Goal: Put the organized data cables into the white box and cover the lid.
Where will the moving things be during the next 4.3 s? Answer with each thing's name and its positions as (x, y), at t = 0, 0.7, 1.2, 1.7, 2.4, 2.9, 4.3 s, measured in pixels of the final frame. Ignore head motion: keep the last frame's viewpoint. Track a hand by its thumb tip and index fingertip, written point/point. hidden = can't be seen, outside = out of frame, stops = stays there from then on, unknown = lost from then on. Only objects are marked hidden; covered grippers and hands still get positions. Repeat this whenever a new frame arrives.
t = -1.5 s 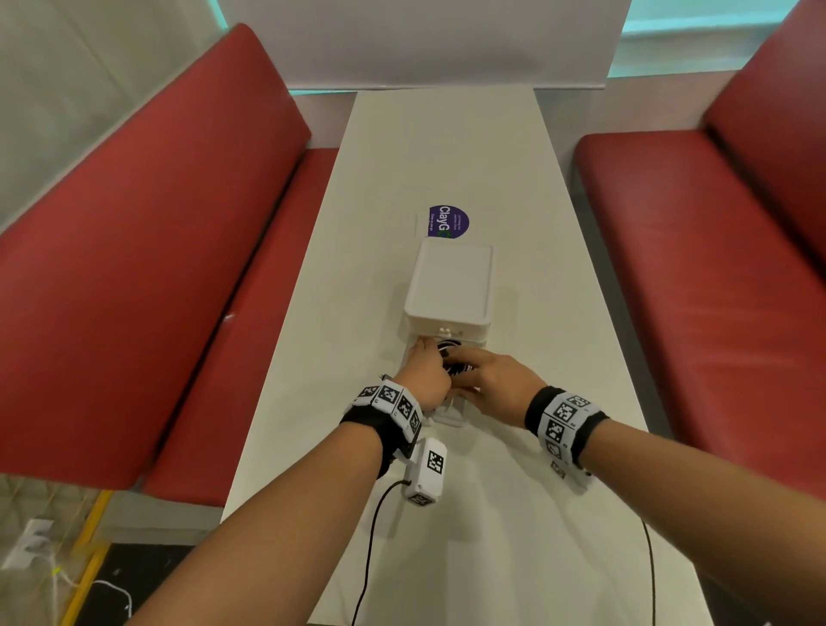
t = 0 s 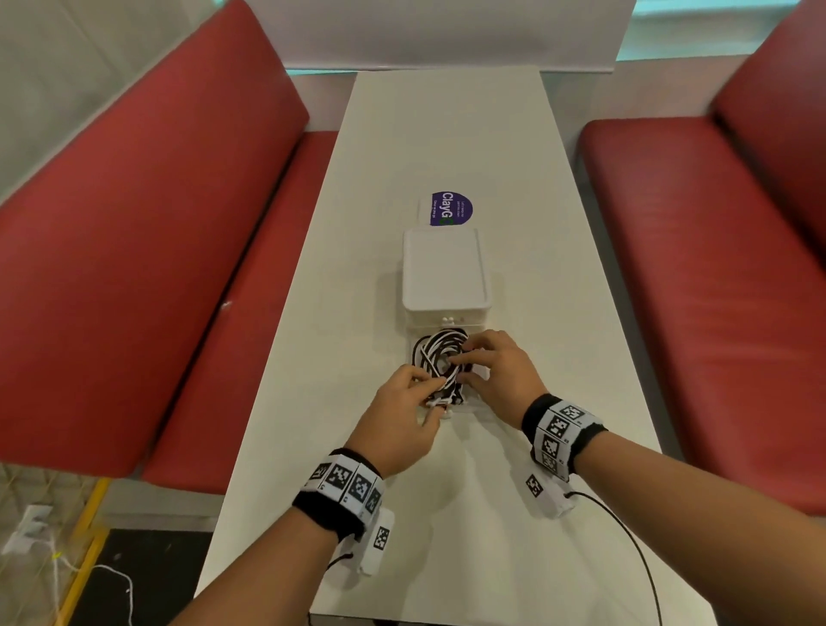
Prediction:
left hand: (438, 404)/(446, 376) (449, 382)/(445, 373) (445, 415)/(438, 394) (443, 406)/(441, 390) (434, 408)/(428, 403) (432, 402)/(429, 401) (425, 398)/(430, 391)
right hand: (459, 375)/(450, 359) (454, 386)/(452, 363) (462, 382)/(462, 381) (477, 392)/(455, 377) (445, 392)/(424, 374) (461, 406)/(425, 378) (447, 403)/(436, 378)

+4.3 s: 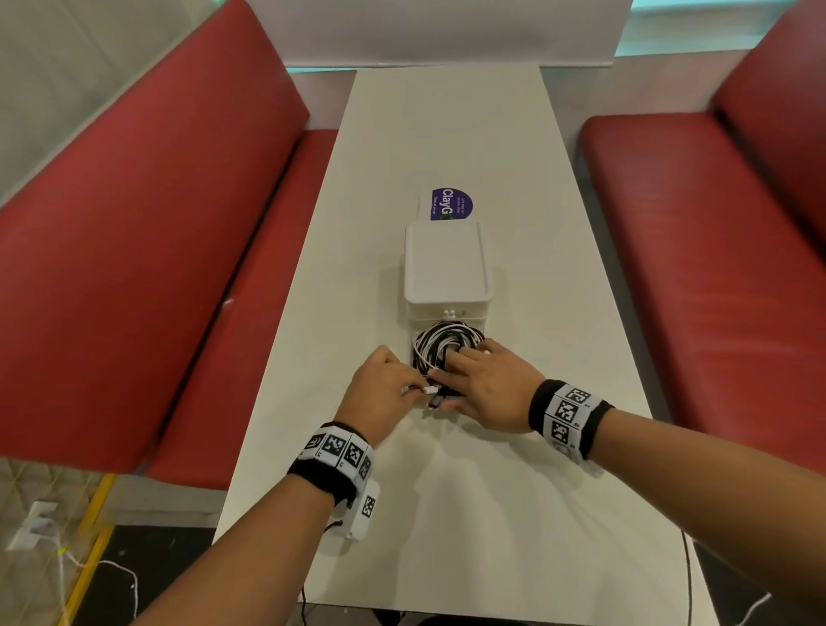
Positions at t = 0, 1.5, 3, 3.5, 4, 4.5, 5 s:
white plastic box: (448, 268) (448, 268) (445, 276) (446, 277) (446, 281) (442, 283) (447, 288)
left hand: (426, 392)/(431, 385) (427, 388)/(434, 380) (459, 379)/(462, 338) (439, 363)/(447, 359) (420, 357)/(423, 352) (426, 368)/(434, 361) (427, 363)/(430, 364)
right hand: (448, 397)/(436, 373) (456, 348)/(457, 337) (472, 316)/(461, 288) (473, 317)/(460, 295) (461, 339)/(463, 301) (456, 353)/(462, 307) (462, 362)/(468, 309)

